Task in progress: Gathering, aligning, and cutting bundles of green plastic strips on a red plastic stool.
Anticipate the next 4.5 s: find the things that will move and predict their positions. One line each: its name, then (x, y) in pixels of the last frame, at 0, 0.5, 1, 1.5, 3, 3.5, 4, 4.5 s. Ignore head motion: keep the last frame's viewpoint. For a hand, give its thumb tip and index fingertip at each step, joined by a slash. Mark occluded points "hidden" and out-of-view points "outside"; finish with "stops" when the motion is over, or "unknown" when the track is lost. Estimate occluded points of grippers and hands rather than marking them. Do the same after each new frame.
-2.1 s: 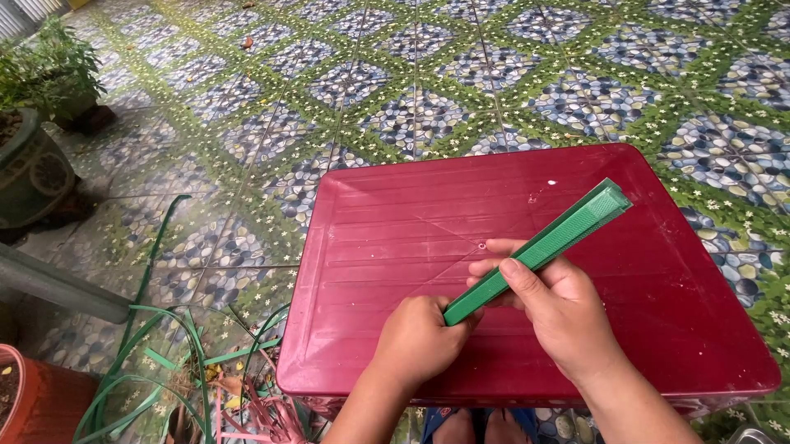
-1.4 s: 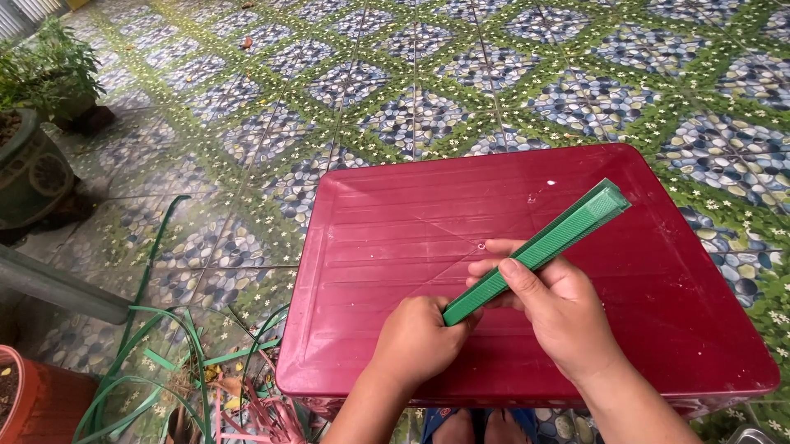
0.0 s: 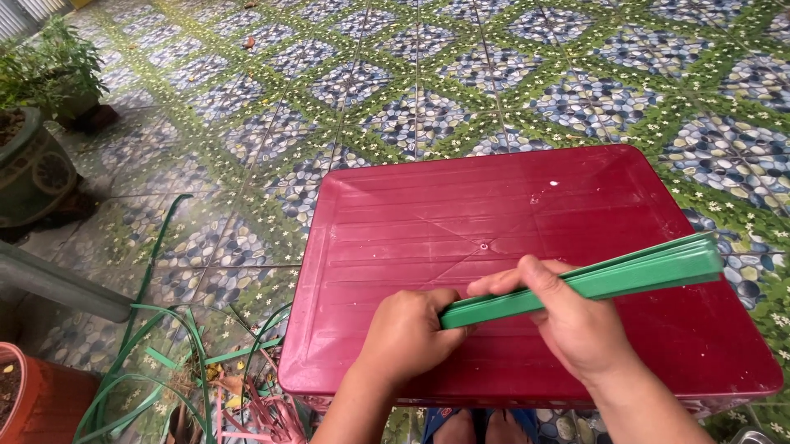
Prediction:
bundle of green plastic strips: (562, 289) (569, 282) (556, 286) (563, 297) (551, 326) (471, 261) (468, 259) (501, 268)
left hand: (458, 328)/(450, 328) (466, 329)/(468, 301) (450, 326)/(432, 329) (451, 335)/(438, 339) (535, 376)/(509, 387) (484, 294)/(478, 303) (474, 291)/(471, 295) (485, 311)/(461, 322)
right hand: (525, 259)/(490, 290) (532, 254)/(500, 280) (720, 199)/(668, 215) (782, 214)/(718, 270) (623, 214)/(639, 269) (484, 295)/(479, 299) (498, 285)/(492, 289) (500, 280)/(497, 293)

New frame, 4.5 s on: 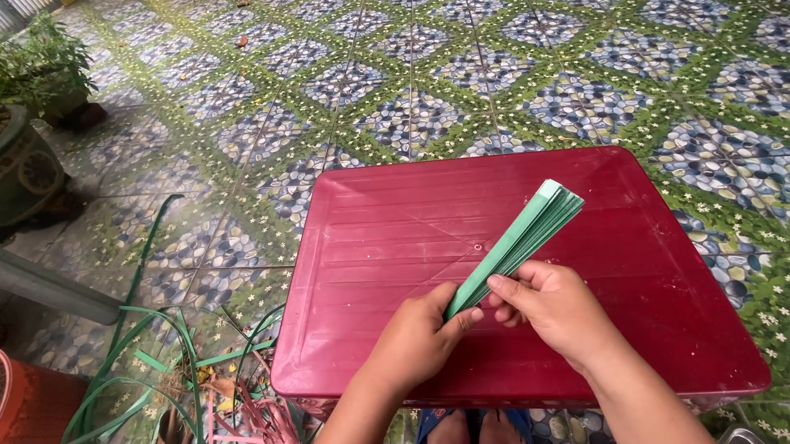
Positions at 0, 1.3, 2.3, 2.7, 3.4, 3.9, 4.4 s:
bundle of green plastic strips: (494, 269) (479, 281) stops
left hand: (478, 312)/(454, 323) (451, 317)/(423, 313) stops
right hand: (493, 281)/(490, 294) (542, 281)/(540, 287) (596, 260)/(601, 252) (571, 238)/(602, 193) (664, 196)/(609, 169) (650, 204)/(602, 186) (636, 214)/(594, 199)

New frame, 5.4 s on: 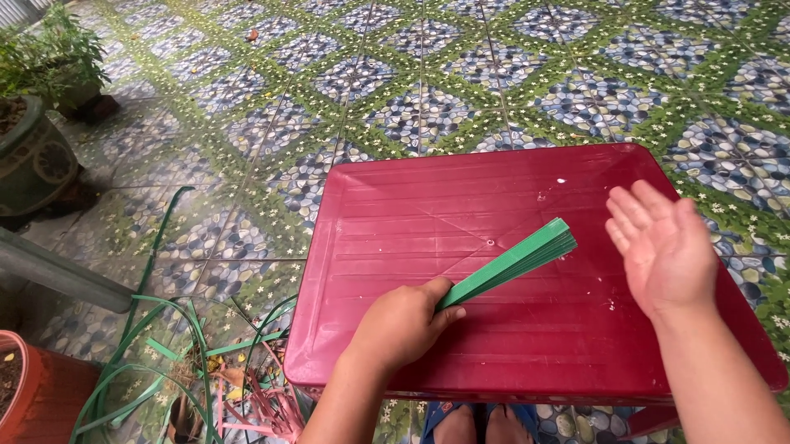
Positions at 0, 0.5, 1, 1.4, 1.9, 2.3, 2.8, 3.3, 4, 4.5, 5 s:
bundle of green plastic strips: (489, 276) (488, 274) (487, 271) (487, 271) (486, 268) (487, 266) (487, 263) (487, 263) (493, 257) stops
left hand: (460, 311)/(436, 308) (459, 310)/(438, 302) (459, 307)/(438, 302) (459, 308)/(437, 303) (458, 305)/(436, 303) (460, 304)/(437, 302) (461, 302)/(438, 301) (461, 303)/(440, 301) (470, 300)/(447, 302) (487, 297)/(473, 304) (490, 296)/(492, 281)
right hand: (689, 199)/(635, 184) (684, 201)/(640, 182) (663, 202)/(621, 186) (656, 203)/(618, 186) (568, 235)/(553, 208) (562, 238)/(547, 213) (563, 237)/(545, 219) (561, 237)/(543, 222) (547, 242)/(530, 237) (498, 271)/(489, 281) (501, 266)/(488, 276)

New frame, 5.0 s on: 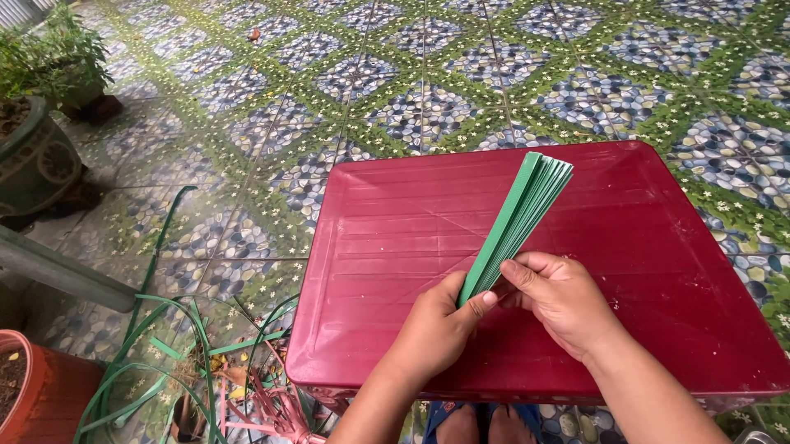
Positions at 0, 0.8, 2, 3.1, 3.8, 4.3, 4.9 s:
bundle of green plastic strips: (494, 257) (490, 258) (505, 273) (508, 272) (489, 261) (493, 259) (501, 264)
left hand: (492, 295)/(494, 280) (489, 293)/(491, 291) (506, 311)/(489, 321) (501, 308)/(492, 322) (491, 291)/(486, 305) (490, 293)/(487, 307) (495, 305)/(495, 312)

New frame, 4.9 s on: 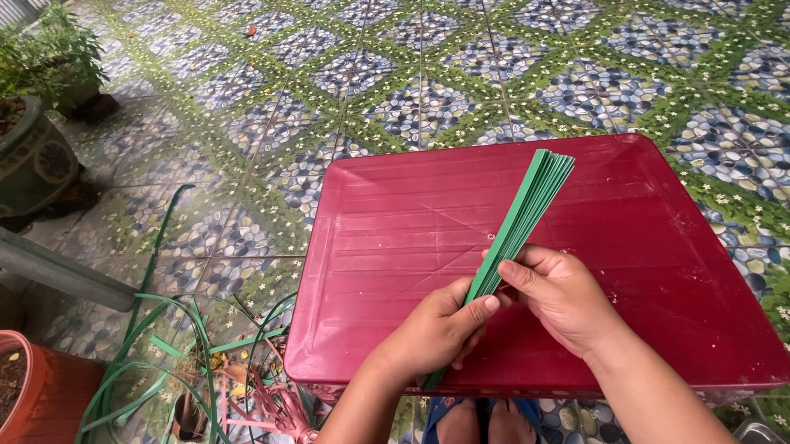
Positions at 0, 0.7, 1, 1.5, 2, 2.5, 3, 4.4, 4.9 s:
bundle of green plastic strips: (500, 259) (506, 265) (502, 273) (524, 255) (528, 260) (582, 280) (602, 271) (559, 259) (572, 264)
left hand: (494, 301)/(494, 308) (496, 310)/(498, 315) (496, 319)/(503, 321) (494, 308)/(481, 321) (505, 315)/(491, 337) (482, 271)/(530, 328) (430, 272)/(487, 272) (592, 227)/(568, 116) (622, 193)/(645, 161)
right hand: (501, 265)/(488, 268) (504, 265)/(489, 260) (504, 268)/(486, 262) (526, 246)/(513, 243) (533, 240)/(525, 238) (580, 225)/(601, 277) (594, 231)/(608, 283) (510, 271)/(533, 305) (508, 279)/(529, 301)

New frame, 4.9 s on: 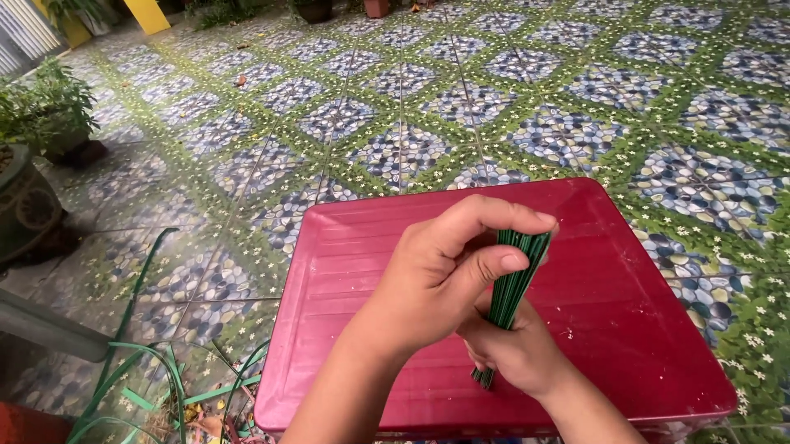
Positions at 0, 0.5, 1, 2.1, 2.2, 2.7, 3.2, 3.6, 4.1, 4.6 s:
bundle of green plastic strips: (504, 308) (498, 309) (419, 310) (392, 348) (390, 344) (383, 343) (362, 348) (359, 356) stops
left hand: (521, 252)/(537, 224) (552, 280)/(576, 243) (428, 249)/(406, 306) (385, 284)/(381, 336) (390, 288)/(378, 339) (381, 289)/(370, 340) (336, 285)/(328, 339) (308, 288)/(306, 343) (289, 294)/(286, 348) (291, 303)/(286, 353)
right hand: (460, 321)/(479, 342) (446, 353)/(472, 369) (427, 358)/(464, 365) (391, 423)/(440, 433) (390, 423)/(431, 431) (405, 412)/(410, 432) (395, 402)/(437, 413) (411, 400)/(450, 408) (416, 397)/(451, 408) (417, 393)/(455, 406)

